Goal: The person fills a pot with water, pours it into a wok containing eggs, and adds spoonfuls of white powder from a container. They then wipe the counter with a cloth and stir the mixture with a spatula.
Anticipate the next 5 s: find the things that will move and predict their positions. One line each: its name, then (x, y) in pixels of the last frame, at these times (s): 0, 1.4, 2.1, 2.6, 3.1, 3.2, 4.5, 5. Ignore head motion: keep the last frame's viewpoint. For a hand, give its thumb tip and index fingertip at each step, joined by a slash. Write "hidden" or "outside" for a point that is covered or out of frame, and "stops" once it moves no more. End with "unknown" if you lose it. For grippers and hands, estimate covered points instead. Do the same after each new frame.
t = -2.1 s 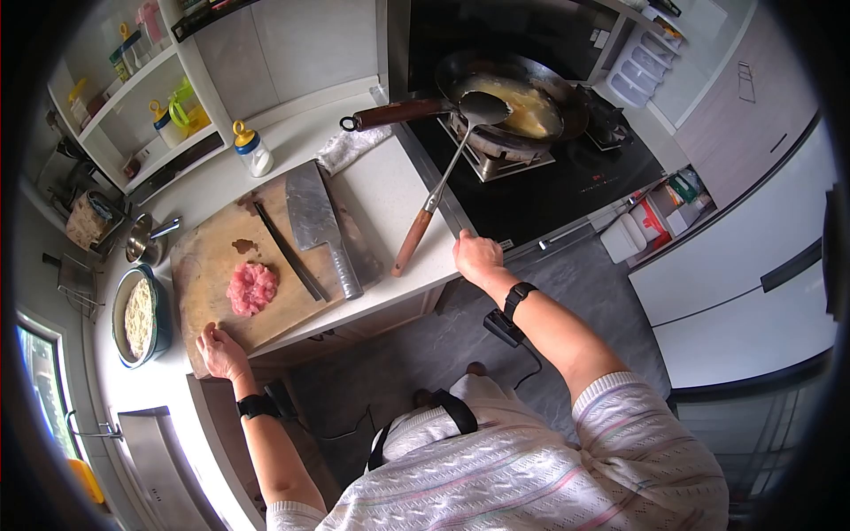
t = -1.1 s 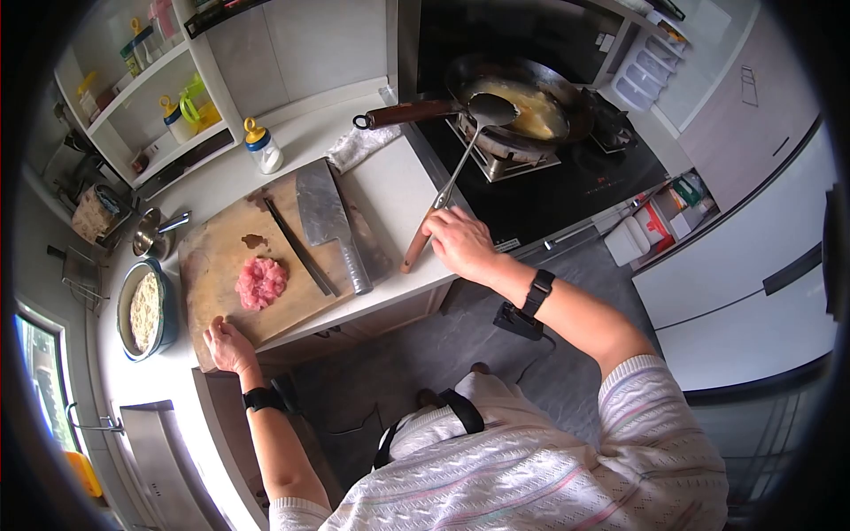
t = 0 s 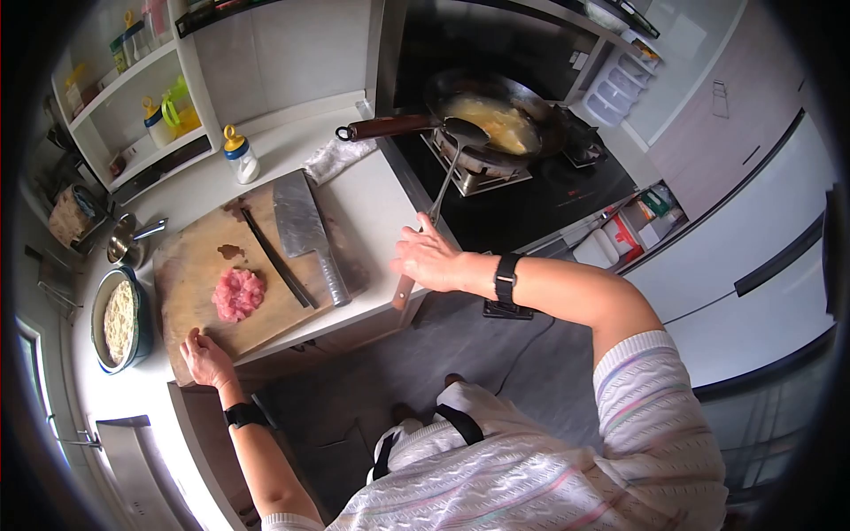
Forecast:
metal spatula with wooden handle: (437, 208) (588, 108) (556, 113) (552, 108) (566, 98) (571, 99) (583, 105) (576, 101)
right hand: (407, 270)/(408, 272) (606, 116)/(605, 109) (586, 106)/(582, 105) (585, 98)/(579, 98) (595, 99)/(592, 94) (597, 101)/(595, 96) (610, 114)/(610, 107) (610, 110)/(609, 102)

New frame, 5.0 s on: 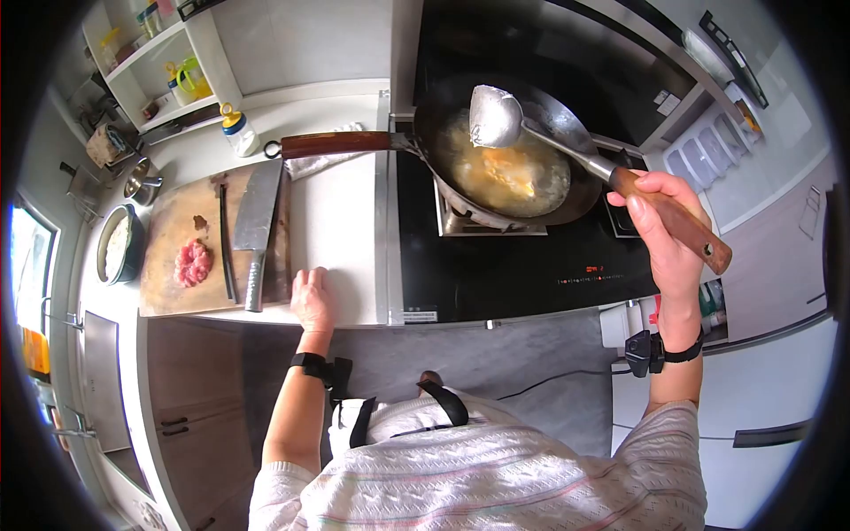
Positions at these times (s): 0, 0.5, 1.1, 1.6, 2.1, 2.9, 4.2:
metal spatula with wooden handle: (588, 163) (337, 233) (310, 228) (334, 230) (342, 232) (374, 221) (374, 221)
left hand: (323, 279)/(325, 275) (291, 331)/(294, 328) (182, 352)/(183, 350) (156, 362)/(157, 358) (141, 362)/(140, 356) (133, 365)/(132, 368) (129, 362)/(128, 366)
right hand: (635, 201)/(640, 184) (326, 283)/(308, 274) (284, 268)/(272, 259) (299, 262)/(299, 258) (310, 274)/(302, 256) (369, 274)/(370, 269) (368, 276)/(370, 270)

